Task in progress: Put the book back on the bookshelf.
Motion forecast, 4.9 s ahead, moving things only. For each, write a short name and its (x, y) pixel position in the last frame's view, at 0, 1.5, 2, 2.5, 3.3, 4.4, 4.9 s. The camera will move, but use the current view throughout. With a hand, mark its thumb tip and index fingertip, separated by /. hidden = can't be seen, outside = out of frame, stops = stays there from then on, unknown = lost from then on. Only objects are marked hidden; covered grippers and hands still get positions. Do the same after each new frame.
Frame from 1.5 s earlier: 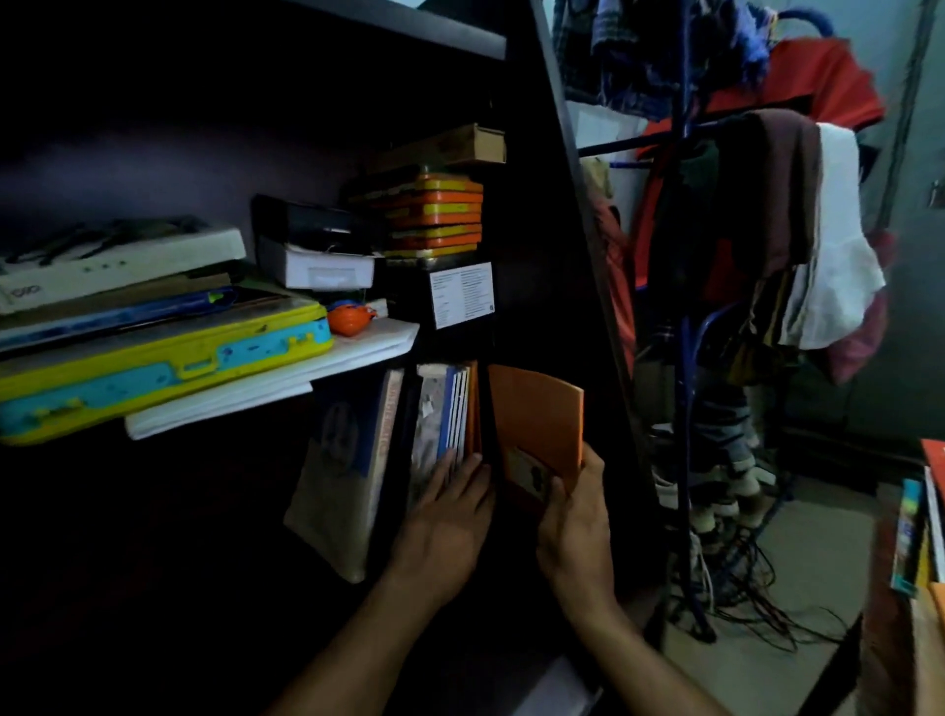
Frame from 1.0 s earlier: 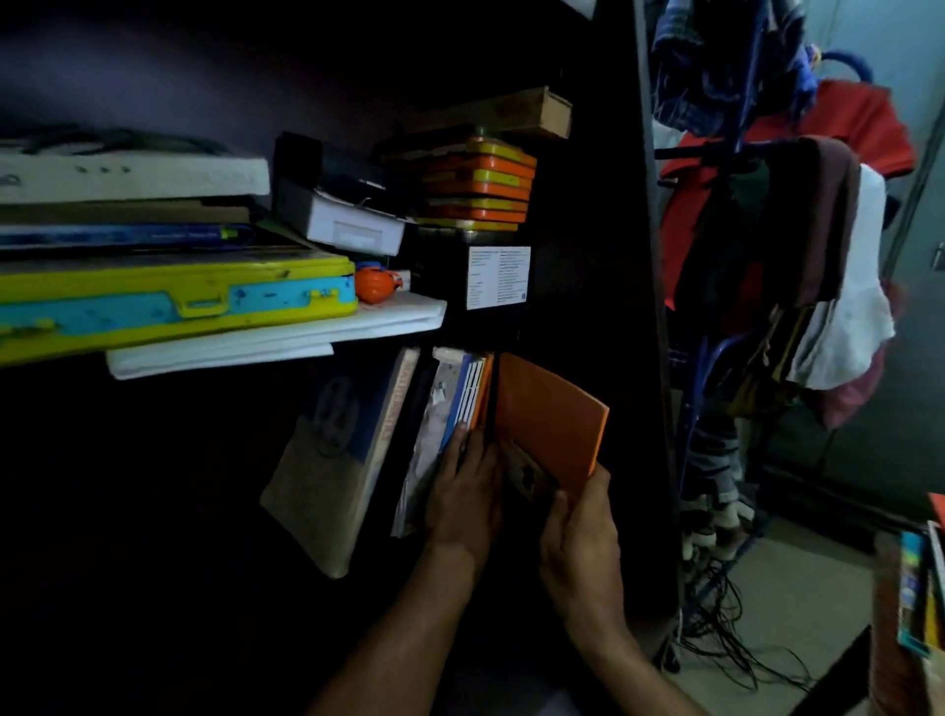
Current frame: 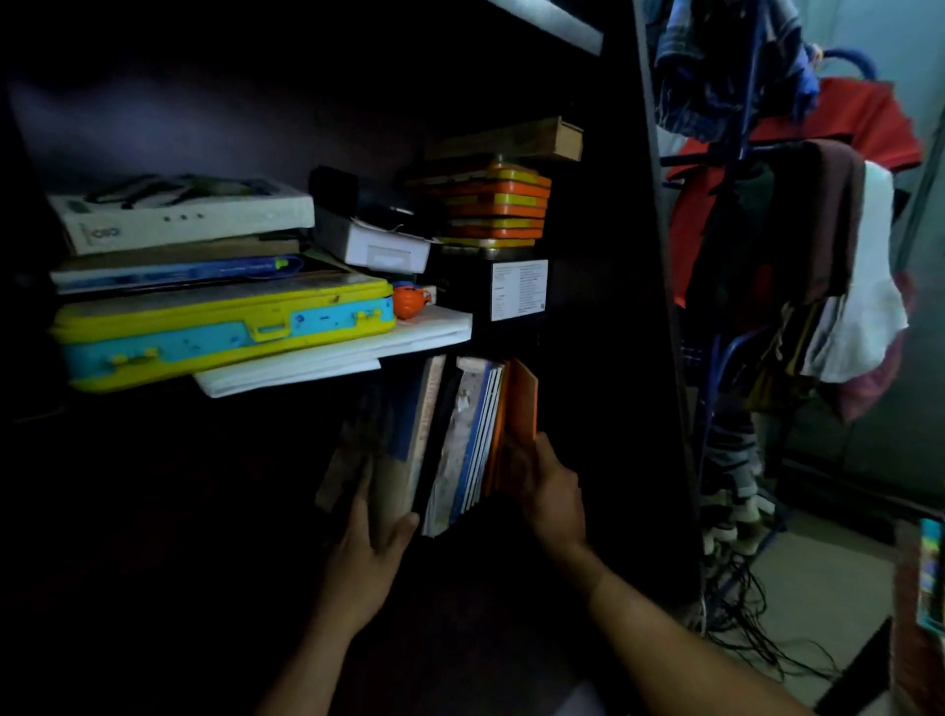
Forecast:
small orange notebook with label: (520, 413) (499, 392) (511, 393) (513, 390) (512, 424) stops
thick mathematics textbook: (390, 450) (397, 446) (411, 446) (413, 444) (409, 437) stops
worn grey book: (455, 440) (458, 432) (468, 424) (472, 418) (470, 435) stops
left hand: (417, 510)/(365, 457) (416, 515)/(389, 460) (430, 531)/(381, 453) (445, 546)/(399, 459) outside/(712, 623) outside outside
right hand: (520, 453)/(514, 444) (449, 455)/(499, 396) (455, 456)/(513, 404) (463, 460)/(507, 406) outside/(737, 640) outside outside

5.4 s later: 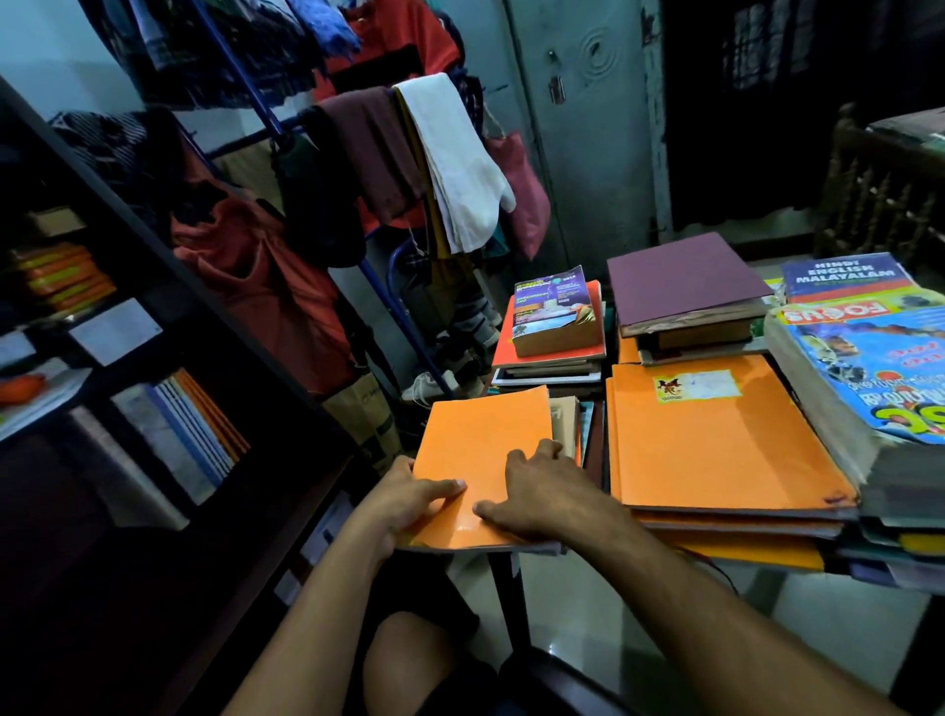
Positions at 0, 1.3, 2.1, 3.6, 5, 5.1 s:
large glossy orange notebook: (481, 464) (207, 597) (90, 652) (51, 534) (59, 507) (61, 508)
navy diary with green cover and red ribbon: hidden hidden hidden (6, 710) (61, 660) (64, 658)
left hand: (468, 477)/(431, 471) (209, 626)/(180, 586) (77, 682)/(44, 690) (86, 646)/(101, 629) (40, 640)/(4, 641) (42, 639)/(14, 642)
right hand: (475, 506)/(522, 456) (275, 613)/(287, 536) (173, 630)/(184, 574) (143, 558)/(126, 537) (119, 552)/(127, 533) (118, 550)/(126, 531)

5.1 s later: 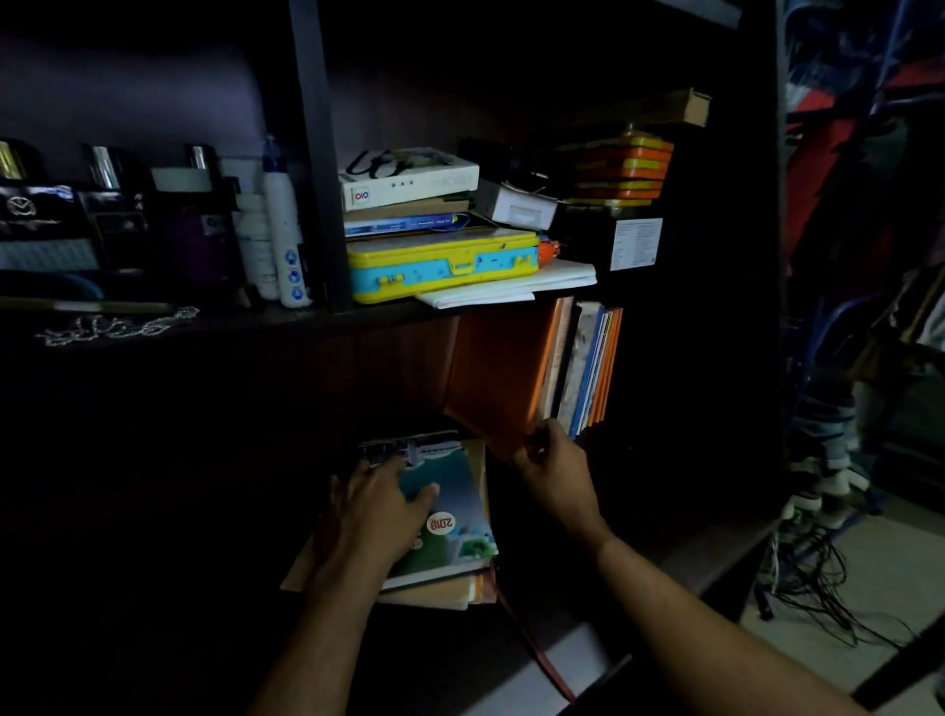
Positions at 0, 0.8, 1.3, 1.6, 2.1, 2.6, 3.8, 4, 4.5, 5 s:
thick mathematics textbook: (557, 357) (557, 357) (557, 357) (557, 357) (557, 357) (557, 357) (565, 330) stops
worn grey book: (579, 365) (579, 365) (579, 365) (579, 365) (579, 365) (579, 365) (572, 361) (565, 360) (557, 356) (560, 354)
large glossy orange notebook: (501, 376) (549, 347) (549, 347) (549, 347) (549, 347) (549, 347) (541, 341) stops
navy diary with green cover and red ribbon: (433, 511) (569, 454) (644, 419) (623, 399) (644, 388) (624, 391) (655, 391) (648, 389) (639, 386) (633, 381)
left hand: (434, 483)/(403, 464) (493, 473)/(486, 436) (528, 544)/(541, 482) (527, 549)/(536, 492) (573, 453)/(594, 392) (540, 466)/(551, 404) (551, 456)/(565, 387) (560, 445)/(554, 384) (557, 443)/(543, 385) (567, 437)/(549, 379)
right hand: (509, 444)/(521, 432) (605, 473)/(605, 454) (626, 449)/(670, 423) (613, 444)/(653, 402) (621, 437)/(654, 409) (608, 444)/(645, 400) (630, 437)/(668, 403) (625, 436)/(662, 397) (619, 432)/(656, 390) (610, 429)/(640, 396)

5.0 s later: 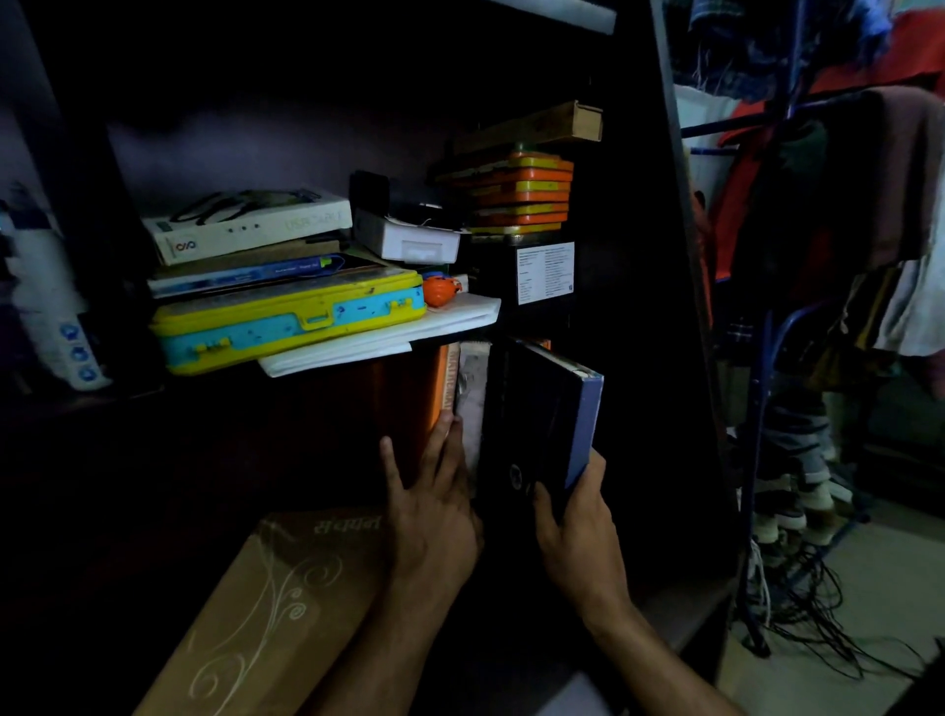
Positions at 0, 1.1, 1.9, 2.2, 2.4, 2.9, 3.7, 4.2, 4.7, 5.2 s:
thick mathematics textbook: (450, 379) (427, 381) (421, 406) (418, 411) (416, 410) (404, 422) (313, 468) stops
worn grey book: (472, 402) (462, 395) (457, 413) (460, 416) stops
large glossy orange notebook: (413, 402) (416, 396) (416, 414) (414, 415) (415, 414) (417, 424) (386, 449) stops
navy diary with green cover and red ribbon: (554, 428) (530, 400) (502, 407) (514, 400) (503, 390) (497, 417) stops
brown notebook with floral swirl: (269, 613) (269, 613) (269, 613) (269, 613) (269, 613) (269, 613) (263, 606) (378, 482) (392, 505) (499, 515)
left hand: (488, 497)/(465, 430) (476, 470)/(467, 424) (450, 471)/(394, 427) (455, 465)/(391, 421) (449, 465)/(403, 422) (451, 475)/(420, 456) (180, 548)/(189, 538) (390, 587)/(373, 515) (369, 615)/(361, 522) (353, 608)/(345, 536)
right hand: (533, 486)/(564, 444) (506, 453)/(530, 403) (483, 475)/(507, 414) (499, 472)/(525, 415) (491, 475)/(501, 414) (439, 577)/(457, 494) (415, 622)/(413, 561) (373, 614)/(376, 538) (409, 586)/(396, 570) (547, 555)/(526, 530)

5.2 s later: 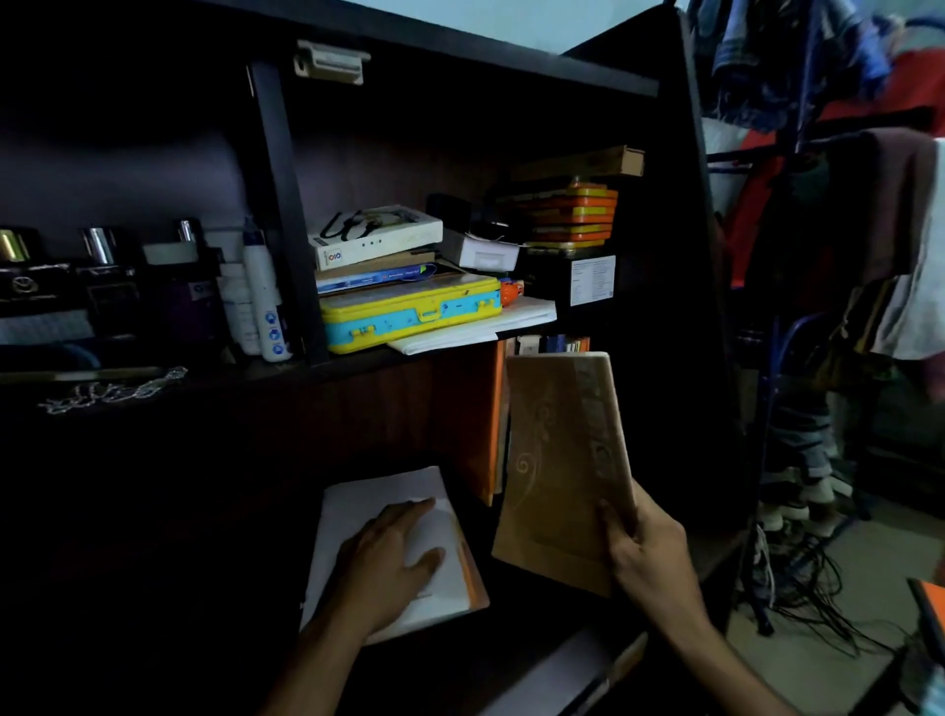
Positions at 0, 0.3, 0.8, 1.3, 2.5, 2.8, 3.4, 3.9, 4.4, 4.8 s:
brown notebook with floral swirl: (561, 469) (553, 451) (527, 436) (528, 433) (529, 425) (541, 422) (525, 413) (486, 409) stops
worn notebook with white and brown covers: (391, 549) (391, 549) (391, 549) (391, 549) (391, 549) (391, 549) (408, 550) (403, 553) (402, 565) (373, 495)
left hand: (441, 542)/(429, 489) (440, 545)/(427, 493) (443, 547)/(431, 496) (438, 543)/(442, 499) (478, 536)/(482, 513) (513, 509)/(508, 479) (358, 514)/(339, 489) (351, 536)/(334, 530) (380, 526)/(371, 510) (372, 498)/(344, 451)
right hand: (601, 499)/(585, 479) (590, 483)/(571, 457) (553, 472)/(548, 444) (557, 493)/(554, 454) (547, 478)/(554, 449) (541, 496)/(547, 470) (518, 494)/(526, 462) (476, 483)/(473, 460) (470, 550)/(473, 519) (454, 537)/(481, 468)

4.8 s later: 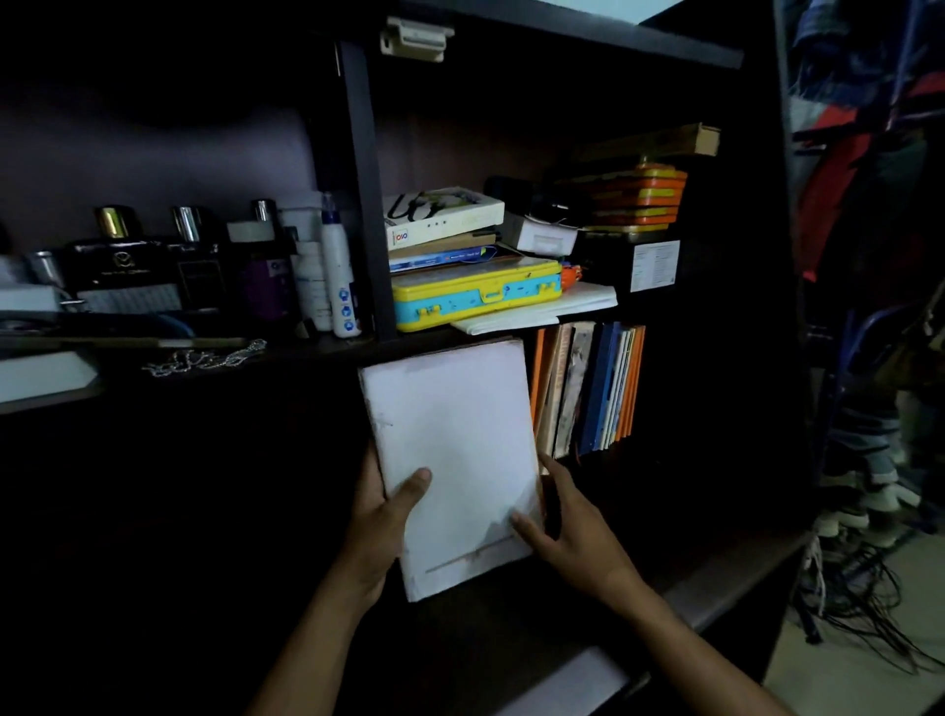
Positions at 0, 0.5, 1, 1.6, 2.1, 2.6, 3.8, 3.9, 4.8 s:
large glossy orange notebook: (537, 369) (537, 369) (537, 369) (537, 369) (531, 388) (494, 388) (501, 386) (502, 388) (511, 394)
brown notebook with floral swirl: (549, 387) (549, 387) (549, 387) (549, 387) (549, 387) (509, 371) (517, 374) (518, 373) (520, 384)
worn notebook with white and brown covers: (455, 465) (474, 463) (538, 431) (613, 459) (620, 446) (589, 443) (548, 397) (553, 396) (540, 383)
left hand: (431, 472)/(405, 427) (460, 483)/(444, 474) (539, 572)/(521, 466) (505, 537)/(511, 482) (538, 456)/(499, 411) (505, 450)/(466, 414) (513, 454)/(468, 411) (512, 456)/(468, 414) (538, 450)/(491, 409)
right hand: (509, 515)/(535, 451) (530, 499)/(555, 450) (509, 509)/(519, 452) (624, 502)/(627, 451) (624, 476)/(631, 437) (610, 475)/(600, 424) (543, 440)/(557, 409) (547, 442)/(558, 414) (546, 436)/(559, 424)

